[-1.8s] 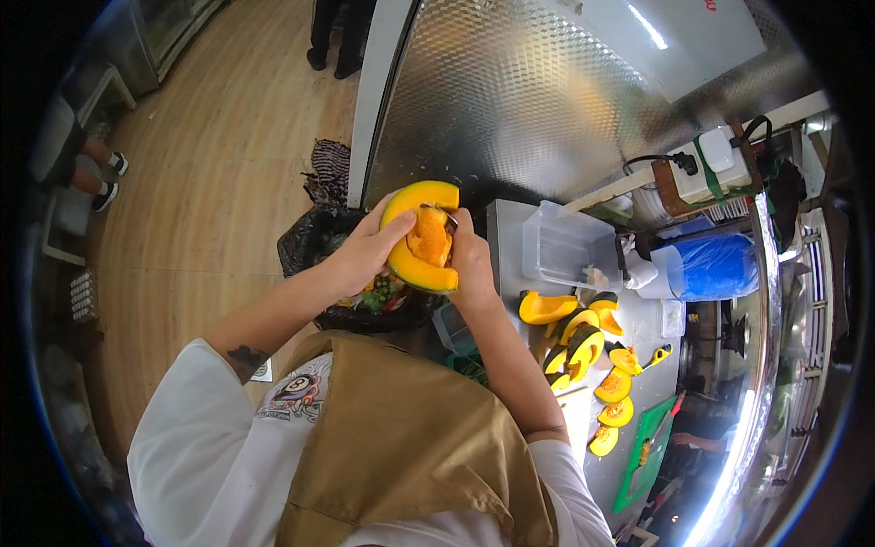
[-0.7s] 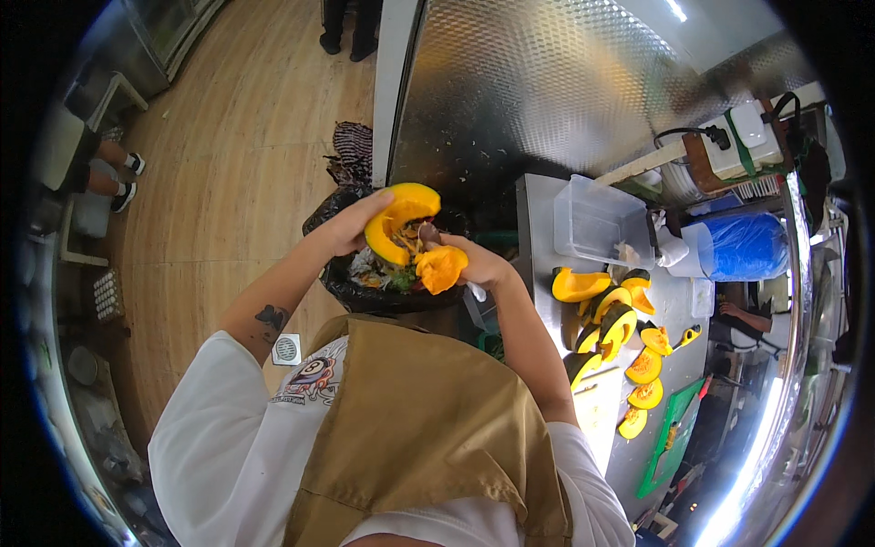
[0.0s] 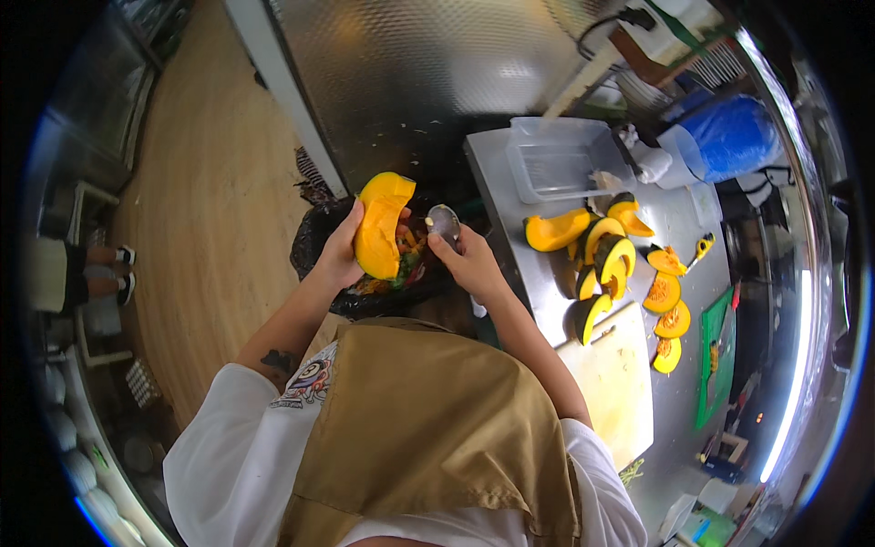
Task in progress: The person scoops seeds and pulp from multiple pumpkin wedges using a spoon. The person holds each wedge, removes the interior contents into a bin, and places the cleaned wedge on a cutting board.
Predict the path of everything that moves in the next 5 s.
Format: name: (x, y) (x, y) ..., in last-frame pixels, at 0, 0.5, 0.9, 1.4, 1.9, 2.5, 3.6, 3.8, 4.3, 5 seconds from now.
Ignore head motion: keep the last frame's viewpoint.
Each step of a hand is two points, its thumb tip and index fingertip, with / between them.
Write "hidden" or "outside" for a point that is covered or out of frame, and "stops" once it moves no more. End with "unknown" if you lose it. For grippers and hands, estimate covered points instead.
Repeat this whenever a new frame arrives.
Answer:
metal spoon: (443, 226) (472, 228) (463, 211) (681, 259) (680, 253) hidden hidden hidden (675, 212) (709, 164)
pumpkin wedge: (381, 223) (402, 237) (368, 172) (628, 228) (639, 233) (630, 228) stops
pumpkin wedge: (666, 260) (666, 260) (666, 260) (666, 260) (670, 248) hidden (650, 211) (655, 219) (651, 205) (684, 187)
left hand: (355, 201)/(392, 198) (382, 211)/(405, 209) (355, 163)/(359, 152) (621, 231)/(624, 202) (629, 236)/(641, 208) (573, 243)/(578, 217) (489, 242)/(494, 221) (490, 244)/(495, 225) (544, 229)/(554, 213) (597, 199)/(592, 185)
right hand: (428, 240)/(433, 235) (448, 239)/(442, 245) (468, 230)/(474, 221) (670, 271)/(681, 257) (666, 258)/(681, 259) (632, 209)/(641, 212) (641, 204)/(656, 203) (651, 209)/(653, 210) (660, 203)/(663, 211) (691, 165)/(695, 166)

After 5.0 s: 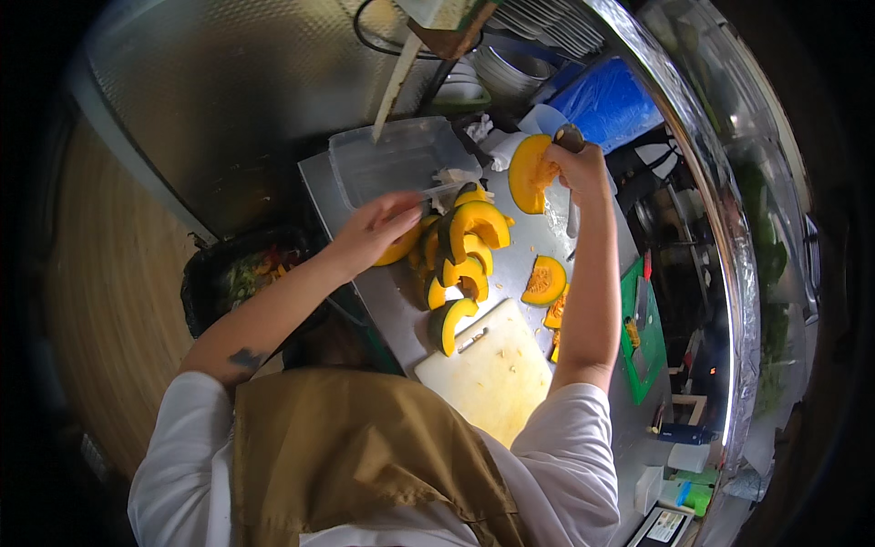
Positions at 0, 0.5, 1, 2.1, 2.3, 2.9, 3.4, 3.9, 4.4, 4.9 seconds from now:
metal spoon: (569, 141) (274, 162) (178, 204) (194, 198) (187, 204) hidden hidden (202, 282) (237, 258) (539, 268)
pumpkin wedge: (530, 172) (250, 222) (186, 254) (185, 254) (187, 249) (212, 257) (205, 280) (207, 284) (178, 301) (358, 298)
left hand: (416, 210)/(420, 196) (221, 226)/(253, 217) (154, 263)/(174, 242) (146, 255)/(164, 227) (153, 247)/(171, 221) (188, 235)/(207, 222) (182, 258)/(204, 256) (186, 275)/(204, 273) (162, 297)/(170, 298) (356, 299)/(364, 265)
right hand: (545, 146)/(552, 147) (279, 166)/(284, 150) (186, 202)/(186, 194) (193, 211)/(193, 200) (188, 225)/(188, 208) (219, 292)/(209, 271) (204, 299)/(210, 310) (199, 292)/(210, 301) (242, 267)/(252, 254) (519, 279)/(536, 280)

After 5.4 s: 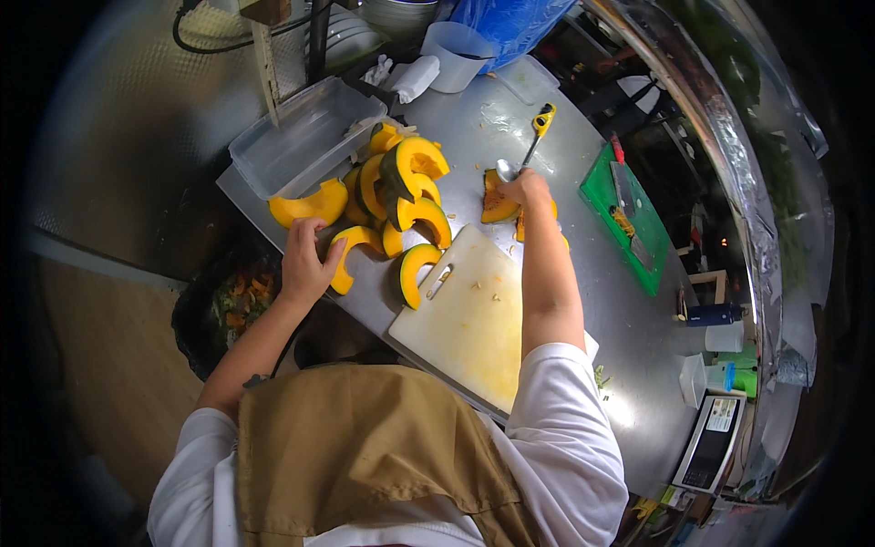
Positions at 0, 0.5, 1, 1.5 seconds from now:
metal spoon: (507, 171) (566, 177) (246, 203) (153, 257)
pumpkin wedge: (498, 198) (526, 188) (226, 268) (164, 290)
left hand: (340, 241)/(323, 222) (294, 268)/(289, 257) (199, 263)/(233, 251) (143, 304)/(158, 278)
right hand: (500, 191)/(520, 177) (532, 181)/(546, 173) (238, 249)/(262, 203) (162, 270)/(154, 248)

